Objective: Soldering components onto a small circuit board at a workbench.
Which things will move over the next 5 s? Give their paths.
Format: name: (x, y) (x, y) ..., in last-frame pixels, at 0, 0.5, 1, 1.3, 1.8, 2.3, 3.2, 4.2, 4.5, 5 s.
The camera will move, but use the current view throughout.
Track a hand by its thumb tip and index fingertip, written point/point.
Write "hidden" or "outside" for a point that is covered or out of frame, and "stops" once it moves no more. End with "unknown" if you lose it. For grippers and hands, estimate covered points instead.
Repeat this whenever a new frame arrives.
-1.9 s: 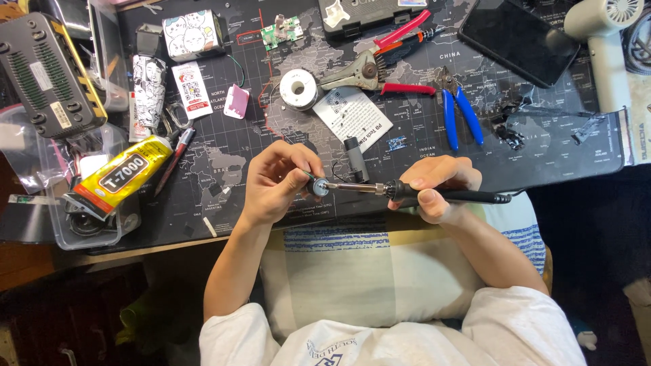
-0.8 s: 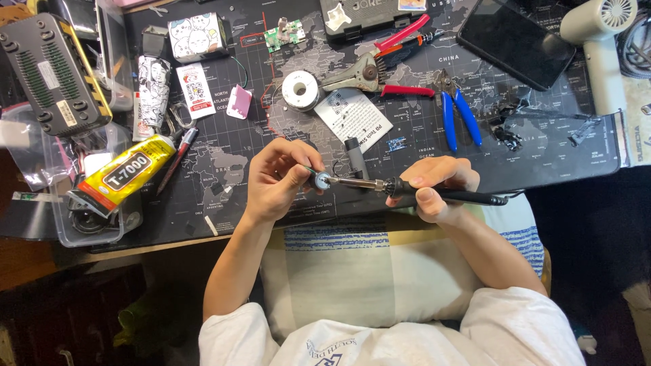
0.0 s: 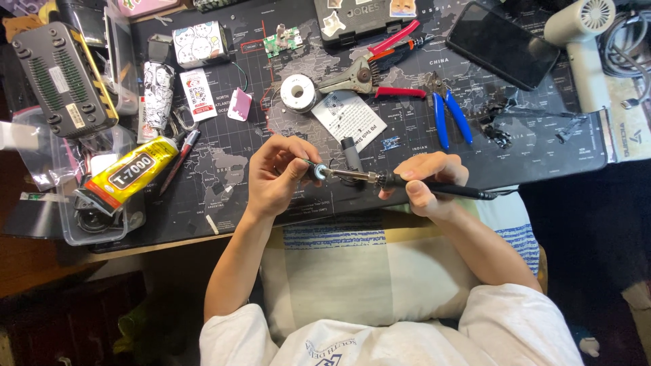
black soldering iron: (405, 183) (423, 169) (486, 151) (475, 159) (468, 163) (460, 158) (470, 159) (467, 154) (465, 150) (392, 139)
black cylindrical battery cell: (315, 171) (308, 155) (285, 157) (273, 159) (254, 160) (254, 160) (254, 160) (254, 160) (254, 160) (261, 151)
left hand: (305, 160)/(304, 159) (304, 146)/(303, 146) (271, 147)/(272, 149) (267, 153)/(269, 156) (190, 89)/(193, 92) (256, 45)/(251, 45) (205, 62)/(210, 67) (342, 176)/(337, 171) (333, 199)/(331, 185) (264, 159)/(259, 145)
right hand: (408, 185)/(407, 181) (431, 170)/(424, 164) (501, 154)/(492, 146) (492, 169)/(490, 158) (473, 163)/(469, 159) (462, 153)/(458, 145) (476, 154)/(470, 151) (471, 152)/(467, 145) (469, 155)/(464, 144) (359, 180)/(375, 159)

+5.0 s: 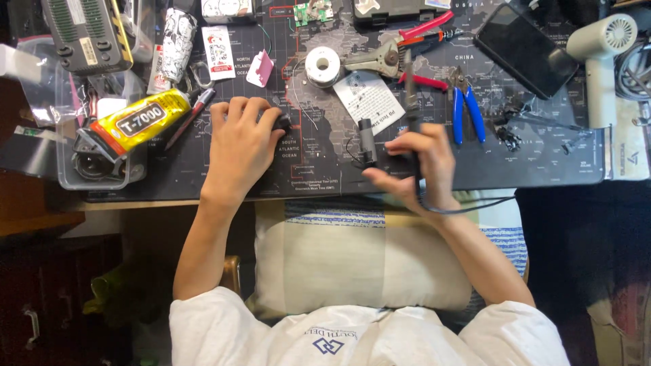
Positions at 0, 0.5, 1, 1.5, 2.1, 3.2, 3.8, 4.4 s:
black soldering iron: (413, 127) (387, 121) (398, 123) (421, 132) (438, 140) (464, 122) (432, 107) (418, 101)
black cylindrical battery cell: (277, 122) (284, 129) (284, 129) (285, 131) (349, 149) (358, 163) (353, 146) (359, 149)
grey battery cell with black tape: (367, 141) (366, 137) (368, 138) (377, 143) (382, 145) (396, 132) (409, 147) (392, 137)
left hand: (278, 131)/(277, 115) (266, 135)/(256, 100) (265, 127)/(236, 123) (290, 144)/(290, 122) (345, 157)/(356, 146) (358, 172)/(359, 150) (354, 153)/(361, 140) (362, 161)/(375, 146)
right hand: (373, 164)/(394, 144) (368, 151)/(371, 137) (372, 146)/(380, 135) (380, 151)/(403, 144) (393, 154)/(422, 150) (411, 140)/(448, 126) (412, 148)/(416, 121) (385, 127)/(404, 104)

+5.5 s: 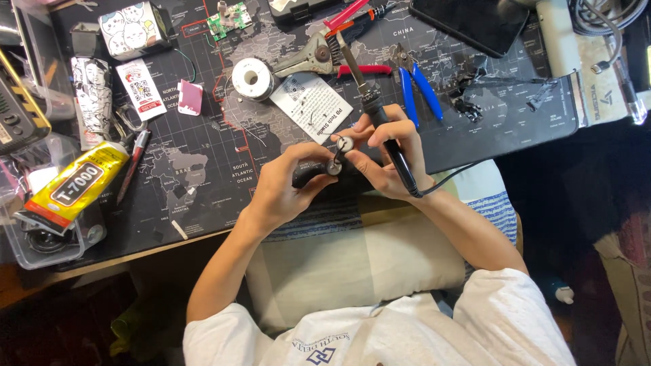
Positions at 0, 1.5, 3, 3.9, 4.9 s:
black soldering iron: (379, 122) (366, 151) (365, 156) (366, 156) (395, 123)
black cylindrical battery cell: (313, 171) (312, 171) (315, 168) (316, 163) (311, 148)
grey battery cell with black tape: (344, 146) (338, 164) (329, 168) (327, 164) (338, 152)
left hand: (332, 175)/(329, 149) (331, 169)/(329, 157) (316, 174)/(317, 170) (314, 166)/(318, 162) (304, 127)/(309, 124)
right hand: (350, 149)/(375, 139) (332, 174)/(357, 175) (331, 176)/(354, 176) (333, 180)/(356, 175) (397, 144)/(393, 132)

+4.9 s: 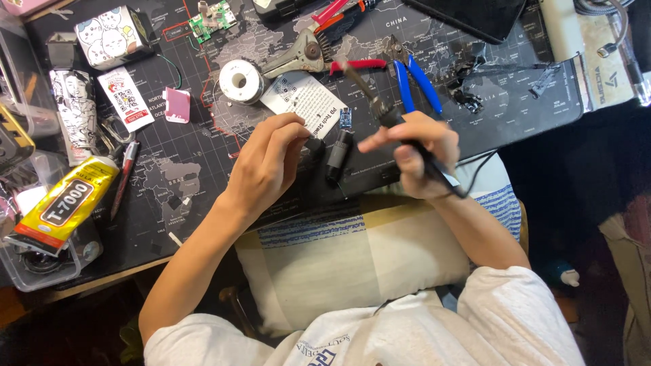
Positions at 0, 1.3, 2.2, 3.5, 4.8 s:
black soldering iron: (397, 125) (400, 157) (403, 154) (413, 143) (370, 126)
black cylindrical battery cell: (310, 155) (308, 143) (312, 144) hidden (304, 170)
left hand: (302, 133)/(307, 130) (309, 137)/(309, 137) (310, 143)/(309, 143) (310, 142)/(309, 141) (303, 148)/(303, 148)
right hand: (400, 148)/(395, 134) (410, 155)/(410, 152) (417, 151)/(416, 150) (431, 142)/(426, 138) (339, 149)/(359, 148)

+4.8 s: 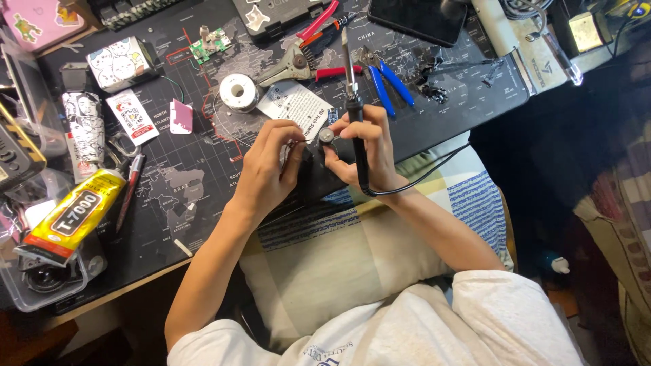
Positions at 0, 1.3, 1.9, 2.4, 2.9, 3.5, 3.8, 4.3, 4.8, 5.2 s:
black soldering iron: (356, 117) (354, 126) (349, 140) (357, 137) (370, 119) (361, 120) (359, 122) (360, 125) (402, 134) (398, 164)
black cylindrical battery cell: (303, 159) (303, 149) (297, 154) (298, 148) (301, 143) stops
left hand: (301, 140)/(301, 138) (322, 142)/(314, 143) (318, 151)/(313, 151) (324, 142)/(320, 142) (323, 138)/(317, 138) (327, 138)/(322, 136) (323, 141)/(317, 139) (320, 140)/(313, 142) stops
right hand: (331, 142)/(348, 134) (333, 144)/(350, 141) (327, 151)/(340, 156) (333, 141)/(344, 147) (342, 130)/(361, 132) (345, 134)/(358, 133) (344, 135)/(356, 136) (346, 139)/(356, 139) (414, 143)/(402, 137) (403, 168)/(401, 164)

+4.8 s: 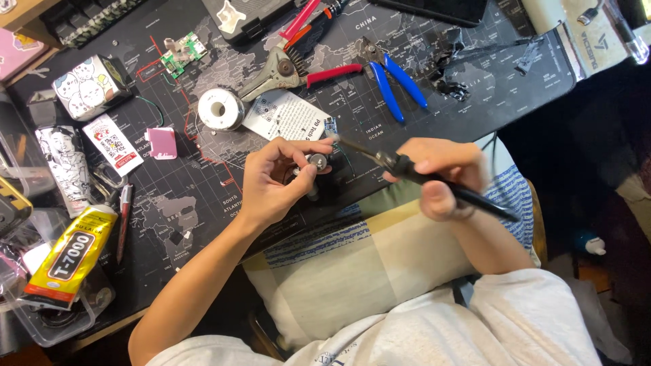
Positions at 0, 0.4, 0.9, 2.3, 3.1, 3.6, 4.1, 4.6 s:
black soldering iron: (412, 171) (409, 195) (396, 200) stops
right hand: (427, 185)/(413, 172) (415, 202)/(414, 194) (401, 209)/(400, 202) (390, 206)/(395, 203) (389, 208)/(394, 204) (386, 208)/(390, 209) (388, 207)/(391, 207) (390, 203)/(393, 205)

